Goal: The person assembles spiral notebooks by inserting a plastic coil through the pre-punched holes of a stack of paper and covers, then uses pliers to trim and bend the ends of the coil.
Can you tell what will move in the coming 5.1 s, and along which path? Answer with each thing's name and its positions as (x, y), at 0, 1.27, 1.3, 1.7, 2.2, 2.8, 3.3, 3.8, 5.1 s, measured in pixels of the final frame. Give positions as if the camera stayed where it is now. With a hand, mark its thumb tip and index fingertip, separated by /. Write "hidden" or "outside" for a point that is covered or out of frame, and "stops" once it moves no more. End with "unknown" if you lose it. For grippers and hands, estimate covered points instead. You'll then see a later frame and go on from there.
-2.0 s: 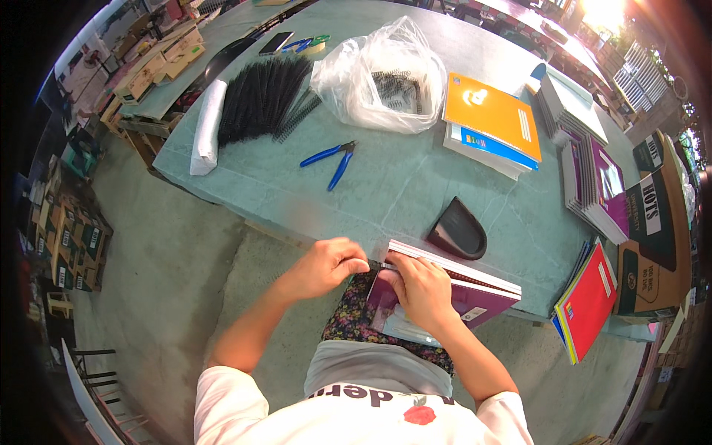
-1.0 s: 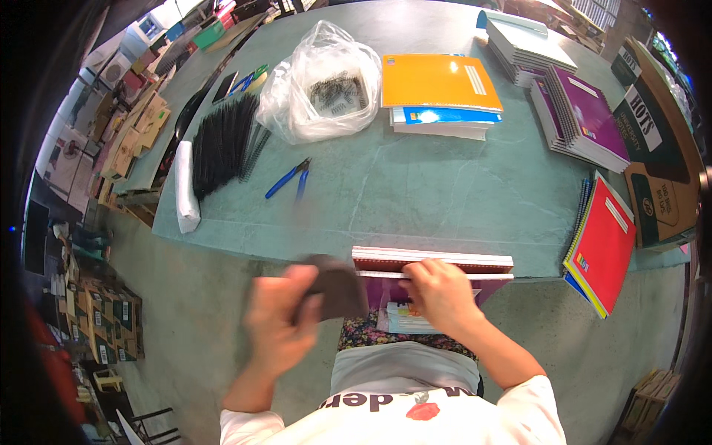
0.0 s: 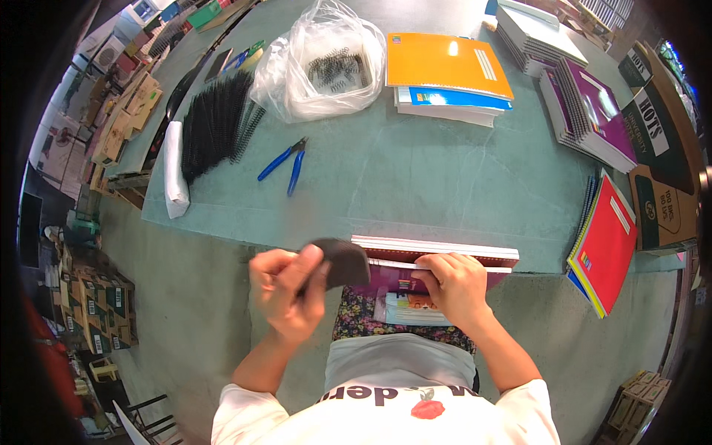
black curved rubber pad: (339, 264) (393, 258) (411, 276) (424, 266) (452, 273) (464, 304) (389, 185) stops
blue-handled cutting pliers: (289, 162) (289, 162) (289, 162) (289, 162) (289, 162) (289, 162) (289, 162) (289, 162) (322, 274)
purple notebook: (428, 279) (445, 279) (446, 280) (455, 282) (452, 279) (432, 280) (445, 286) (421, 283) (426, 283)
black plastic spiral coil: hidden (359, 248) (364, 248) (368, 252) (435, 265) (435, 264) (423, 266) (421, 266) (417, 260)
left hand: (321, 267)/(315, 248) (389, 268)/(405, 252) (393, 271)/(410, 256) (409, 257)/(420, 239) (436, 257)/(454, 238) (460, 289)/(482, 277) (470, 273)/(479, 257) (474, 288)/(483, 281) (332, 279)/(329, 272)
right hand: (416, 275)/(423, 269) (481, 271)/(476, 266) (480, 271)/(475, 267) (479, 268)/(474, 267) (476, 267)/(470, 265) (495, 259)/(466, 264) (470, 275)/(466, 270) (468, 285)/(465, 277) (346, 260)/(329, 253)

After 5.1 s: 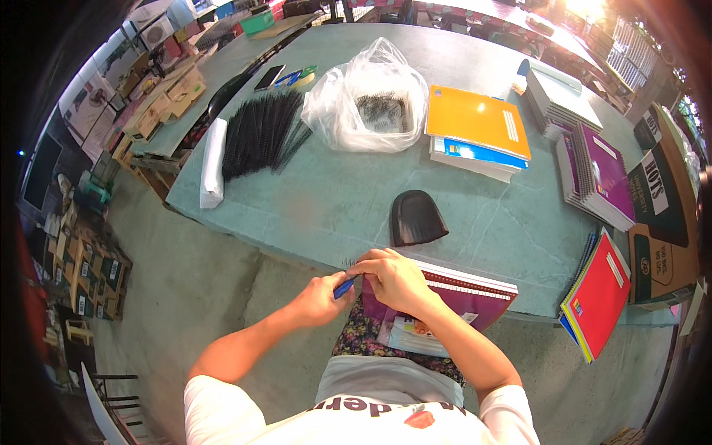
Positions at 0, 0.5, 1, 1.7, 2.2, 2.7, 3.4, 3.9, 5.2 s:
blue-handled cutting pliers: (344, 287) (349, 289) (340, 218) (336, 203) stops
purple notebook: (439, 304) (439, 304) (444, 312) (543, 232) (537, 234) stops
black plastic spiral coil: (434, 284) (436, 286) (440, 302) (511, 241) stops
black plastic spiral coil: hidden hidden hidden hidden (288, 148) (166, 164) (356, 288) (366, 285) (350, 276)
left hand: (351, 294)/(347, 288) (357, 306)/(362, 306) (358, 224)/(357, 225) (313, 168)/(305, 163) (285, 172)/(278, 175) (166, 165)/(176, 160) (366, 296)/(363, 287) (370, 287)/(366, 285) (387, 232)/(379, 217)
right hand: (368, 278)/(354, 269) (370, 276)/(375, 271) (387, 308)/(384, 289) (518, 242)/(520, 215) (393, 276)/(395, 256) (404, 301)/(394, 281) (386, 290)/(388, 277) (386, 298)/(382, 280) (380, 286)/(388, 275)

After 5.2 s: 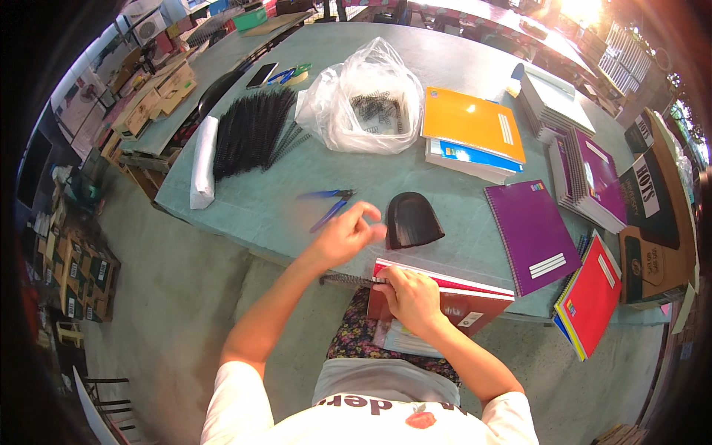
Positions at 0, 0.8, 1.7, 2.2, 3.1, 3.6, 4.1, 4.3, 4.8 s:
black curved rubber pad: (413, 220) (376, 289) (392, 315) (412, 307) (433, 294) (443, 281) (472, 290) (470, 303) (435, 217)
reddish-brown notebook: (441, 308) (422, 307) (419, 312) (425, 310) (425, 308) (417, 308) (415, 302) (415, 303) (407, 301)
black plastic spiral coil: (345, 279) (313, 269) (337, 267) (373, 266) (393, 269) (424, 280) (447, 287) (441, 287) (426, 296)
left hand: (382, 235)/(373, 219) (362, 285)/(378, 272) (379, 297)/(395, 286) (399, 288)/(418, 278) (426, 289)/(440, 276) (444, 281)/(458, 266) (468, 273)/(482, 260) (473, 286)/(484, 270) (455, 314)/(458, 305)
right hand: (376, 288)/(384, 278) (441, 302)/(451, 297) (431, 298)/(440, 296) (476, 307)/(478, 297) (471, 306)/(468, 302) (476, 307)/(470, 304) (497, 301)/(472, 300) (491, 301)/(472, 298) (463, 316)/(461, 305)

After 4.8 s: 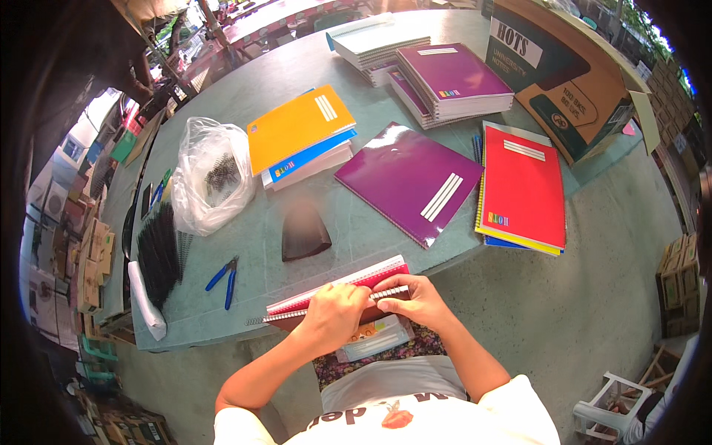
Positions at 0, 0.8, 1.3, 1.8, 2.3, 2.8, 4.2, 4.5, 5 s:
blue-handled cutting pliers: (226, 279) (226, 279) (229, 288) (272, 339) (273, 337) (270, 336) (224, 263) (198, 219) (229, 276)
reddish-brown notebook: (342, 311) (323, 316) (311, 321) (311, 322) (309, 322) (309, 323) (301, 337) (309, 331) (538, 153)
black plastic spiral coil: (328, 307) (325, 301) (298, 306) (304, 298) (305, 300) (305, 301) (306, 314) (309, 316) (620, 152)
left hand: (366, 307)/(363, 297) (398, 296)/(398, 287) (231, 297)/(224, 270) (281, 351)/(286, 337) (284, 347)/(286, 334) (279, 339)/(276, 334) (253, 261)/(251, 264) (222, 222)/(217, 221) (195, 266)/(189, 262)
right hand: (377, 302)/(375, 292) (397, 297)/(393, 289) (341, 302)/(342, 291) (280, 309)/(270, 300) (284, 310)/(266, 312) (283, 318)/(269, 320) (292, 321)/(289, 310) (320, 323)/(314, 310) (600, 201)/(604, 189)

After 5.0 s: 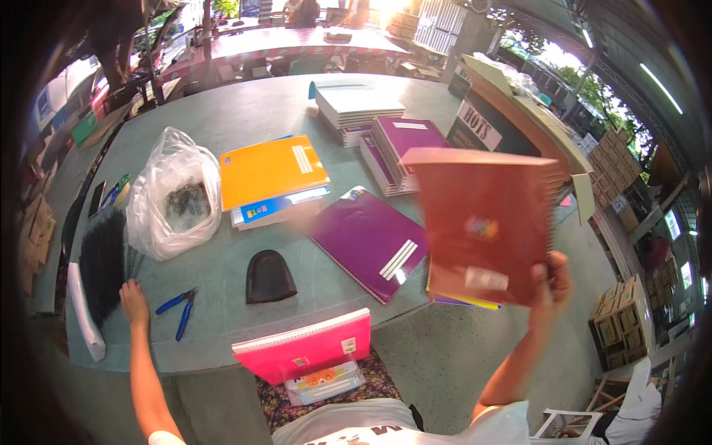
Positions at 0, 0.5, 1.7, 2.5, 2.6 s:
reddish-brown notebook: (484, 228) (477, 245) (446, 261) stops
pink notebook: (305, 349) (305, 349) (297, 351) (290, 353) (291, 353)
black plastic spiral coil: (553, 228) (444, 239) (426, 269) stops
black plastic spiral coil: (132, 263) (128, 260) (227, 364) (227, 354) (229, 353)
left hand: (135, 286)/(129, 281) (128, 279)/(125, 281) (235, 369)/(229, 365) (228, 355)/(226, 350) (230, 355)/(227, 351)
right hand: (534, 265)/(538, 256) (441, 232)/(451, 227) (240, 362)/(253, 352) (245, 354)/(235, 347) (246, 354)/(236, 346)

